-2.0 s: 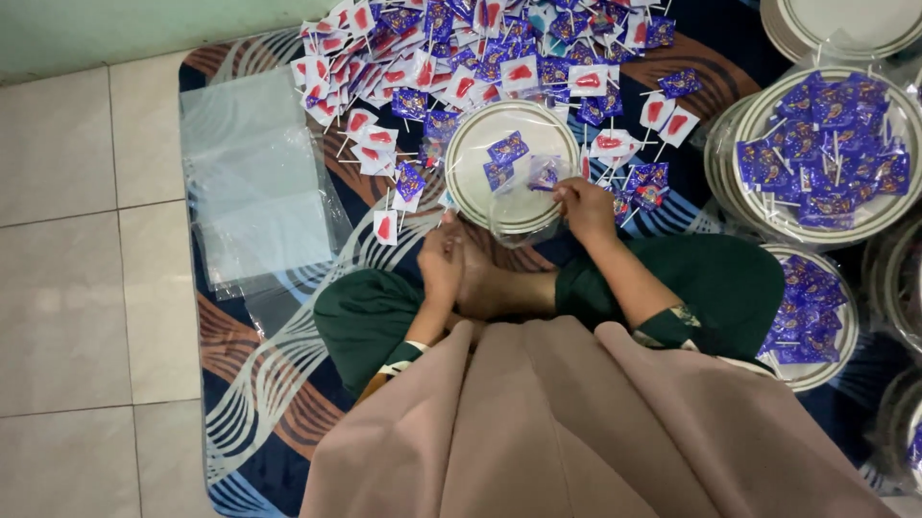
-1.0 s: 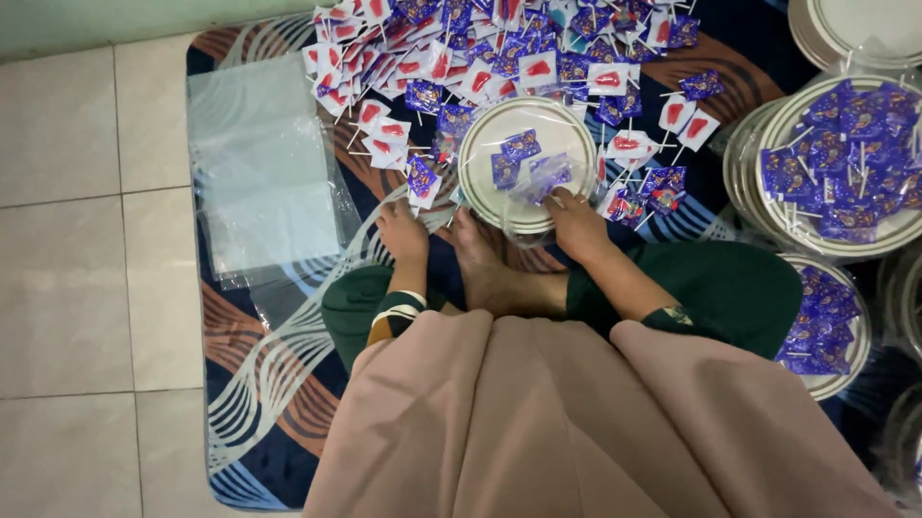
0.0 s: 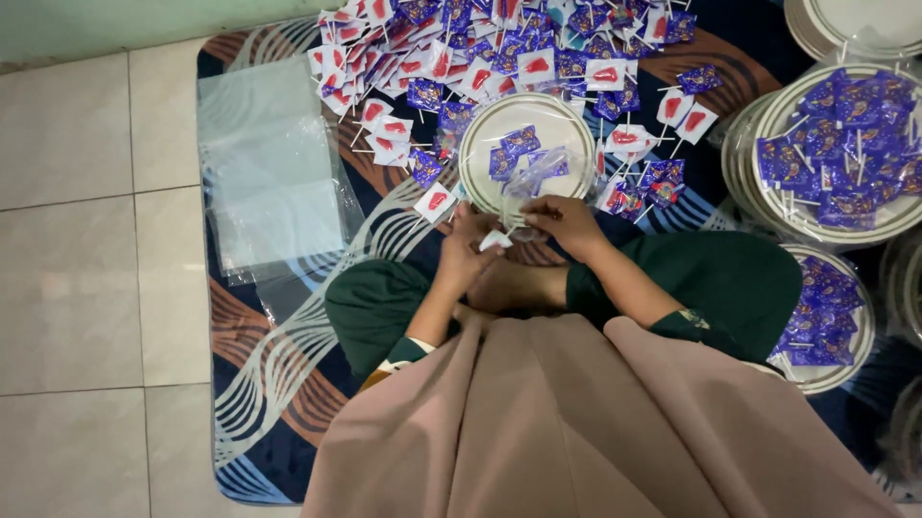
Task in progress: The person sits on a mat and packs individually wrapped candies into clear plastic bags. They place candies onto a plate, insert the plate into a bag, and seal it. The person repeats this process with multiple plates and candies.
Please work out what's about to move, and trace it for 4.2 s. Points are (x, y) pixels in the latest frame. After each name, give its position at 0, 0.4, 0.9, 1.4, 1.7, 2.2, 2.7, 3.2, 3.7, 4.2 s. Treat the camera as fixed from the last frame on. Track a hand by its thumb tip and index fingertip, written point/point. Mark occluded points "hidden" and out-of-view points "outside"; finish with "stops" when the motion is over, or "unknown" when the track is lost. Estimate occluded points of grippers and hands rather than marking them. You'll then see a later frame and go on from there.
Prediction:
red lollipop in white and purple wrapper: (494, 240) (552, 186) (559, 139) (559, 139) (559, 139) (559, 139) (559, 139) (559, 139) hidden hidden
red lollipop in white and purple wrapper: (435, 201) (439, 200) (437, 201) (508, 205) (558, 210) (544, 183) (545, 183) (545, 183) hidden hidden
purple wrapped lollipop: (622, 197) (622, 197) (622, 197) (622, 197) (622, 197) (622, 197) (601, 204) (581, 211) (544, 182) hidden
left hand: (502, 248)/(496, 216) (452, 213)/(442, 197) (440, 221)/(431, 204) (501, 225)/(495, 217) (517, 227)/(511, 208) (515, 235)/(510, 210) (514, 241)/(508, 211) (516, 238)/(508, 208) (450, 183)/(445, 164) (419, 183)/(414, 126)
right hand: (529, 215)/(524, 208) (585, 199)/(582, 193) (555, 209)/(549, 190) (518, 240)/(521, 233) (562, 224)/(568, 217) (547, 213)/(539, 207) (593, 166)/(592, 146) (577, 212)/(572, 200) (550, 213)/(547, 199) (556, 201)/(547, 186)

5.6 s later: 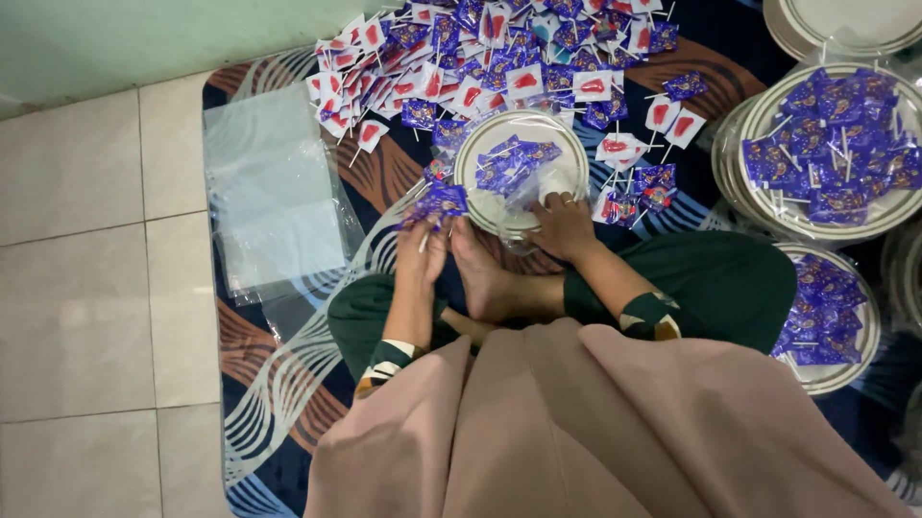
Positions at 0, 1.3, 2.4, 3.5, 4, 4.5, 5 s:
bunch of purple and white lollipops: (438, 204) (456, 221) (457, 234) (503, 240) (553, 199) (527, 204) (519, 199)
left hand: (438, 214)/(421, 211) (462, 220)/(459, 211) (459, 239)/(458, 244) (508, 249)/(498, 234) (510, 248)/(509, 228) (517, 243)/(505, 212) (495, 235)/(488, 212)
right hand: (525, 234)/(535, 206) (545, 218)/(547, 211) (540, 214)/(533, 205) (519, 248)/(513, 222) (559, 206)/(575, 198) (529, 224)/(526, 209) (619, 142)/(616, 135)

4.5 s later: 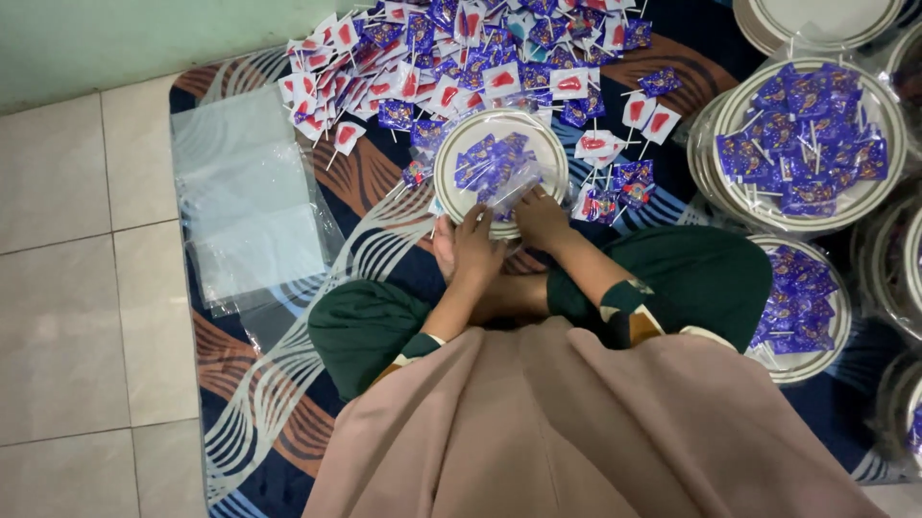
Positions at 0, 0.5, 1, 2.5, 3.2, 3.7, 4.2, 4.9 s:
bunch of red and white lollipops: (598, 145) (593, 143) (596, 141) (498, 220) (484, 204) (418, 229) (443, 232) (441, 231)
left hand: (503, 241)/(490, 210) (481, 233)/(472, 211) (467, 232)/(461, 216) (463, 202)/(465, 178) (474, 212)/(458, 188) (420, 227)/(407, 219) (449, 234)/(441, 209) (444, 231)/(441, 214)
right hand: (514, 221)/(511, 206) (600, 137)/(597, 130) (590, 159)/(611, 128) (512, 237)/(526, 188) (514, 248)/(513, 239) (574, 190)/(575, 189) (523, 210)/(512, 184) (572, 206)/(571, 204)

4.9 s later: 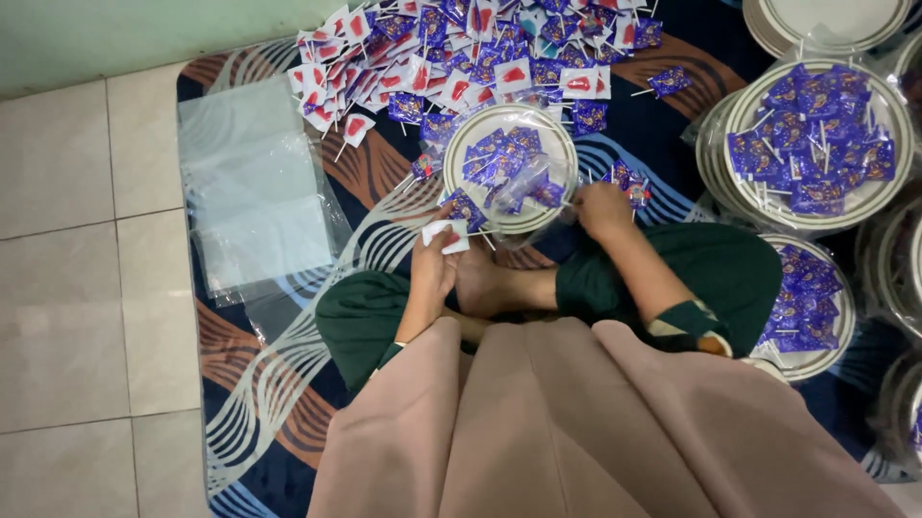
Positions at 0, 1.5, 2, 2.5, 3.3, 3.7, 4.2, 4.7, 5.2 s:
bunch of red and white lollipops: (451, 227) (460, 242) (476, 239) (527, 233) (524, 188) hidden hidden hidden hidden
purple wrapped lollipop: hidden hidden hidden hidden hidden hidden hidden (364, 102) (399, 174)
red lollipop in white wrapper: hidden hidden hidden hidden hidden hidden hidden (348, 139) (423, 200)
left hand: (453, 228)/(450, 210) (469, 228)/(465, 212) (484, 230)/(465, 210) (528, 236)/(529, 226) (516, 238)/(500, 205) (455, 192)/(444, 163) (365, 132)/(348, 82) (376, 144)/(378, 120) (397, 193)/(397, 162)
right hand: (579, 206)/(578, 204) (584, 204)/(586, 205) (521, 238)/(515, 226) (542, 235)/(538, 223) (531, 208)/(527, 202) (545, 210)/(538, 202) (544, 209)/(536, 202) (537, 208)/(535, 206) (552, 204)/(541, 195)

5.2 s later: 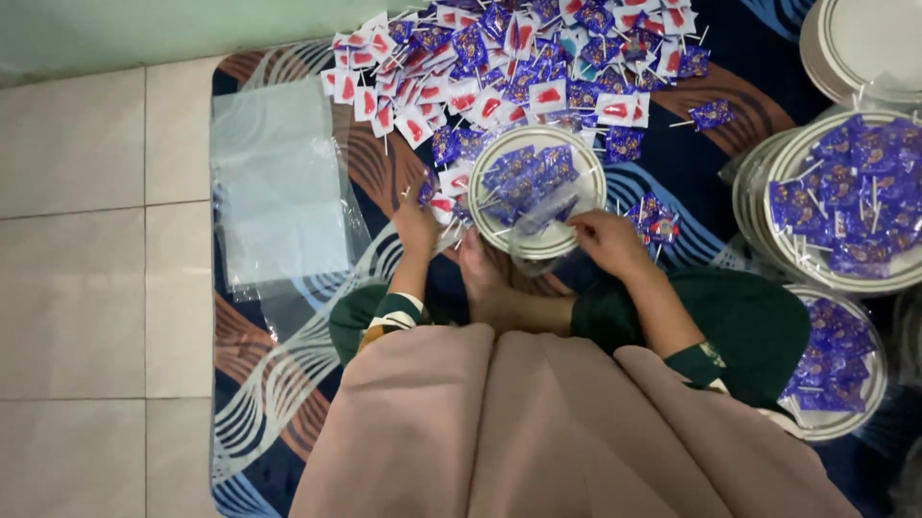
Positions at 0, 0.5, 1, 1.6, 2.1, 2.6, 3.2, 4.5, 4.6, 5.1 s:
purple wrapped lollipop: (426, 191) (550, 239) (577, 229) (574, 216) stops
red lollipop in white wrapper: (448, 215) (528, 296) (519, 295) (516, 270) (531, 255) (556, 249) (553, 220) hidden hidden hidden
small bunch of wrapped lollipops: (441, 210) (430, 210) (430, 210) (430, 210) (430, 210) (430, 210) (430, 210) (438, 216) (435, 210) (505, 251)
left hand: (423, 205)/(425, 174) (535, 266)/(528, 244) (523, 270)/(525, 254) (516, 268)/(481, 228) (541, 263)/(519, 221) (543, 255)/(542, 233) (543, 266)/(536, 235) (436, 228)/(436, 207) (423, 222)/(423, 197) (514, 248)/(506, 234)
right hand: (578, 234)/(569, 223) (543, 253)/(548, 252) (577, 229)/(583, 236) (559, 246)/(557, 224) (553, 296)/(549, 284) (583, 288)/(577, 275) (586, 234)/(583, 232) (589, 235)/(581, 222) (586, 236)/(579, 224) (546, 262)/(543, 246)

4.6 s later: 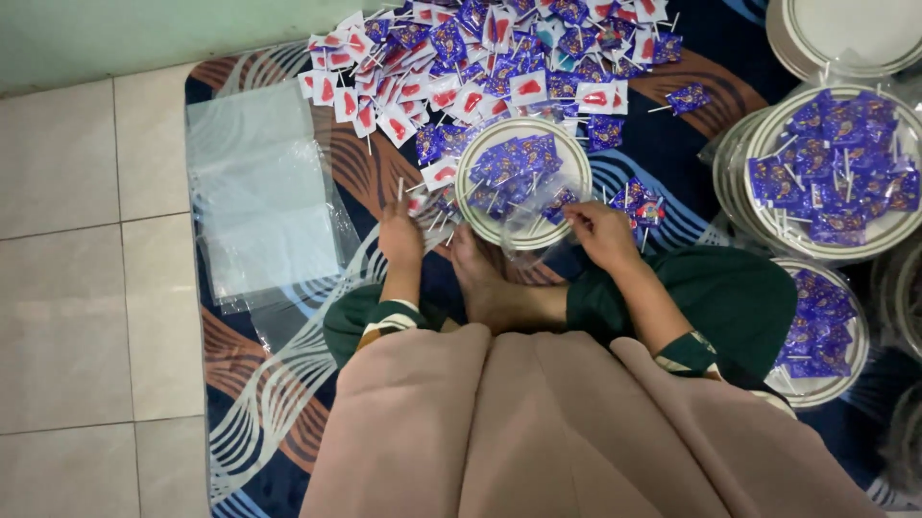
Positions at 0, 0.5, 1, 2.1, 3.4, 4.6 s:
small bunch of wrapped lollipops: (418, 206) (492, 238) (519, 248) (526, 264) hidden hidden
left hand: (407, 219)/(406, 193) (501, 236)/(492, 223) (514, 247)/(501, 230) (525, 264)/(513, 237) (507, 253)/(503, 231) (483, 243)/(480, 228)
right hand: (571, 220)/(563, 209) (532, 249)/(528, 233) (554, 270)/(550, 260) (574, 249)/(561, 240) (627, 125)/(625, 121) (624, 93)/(631, 84)

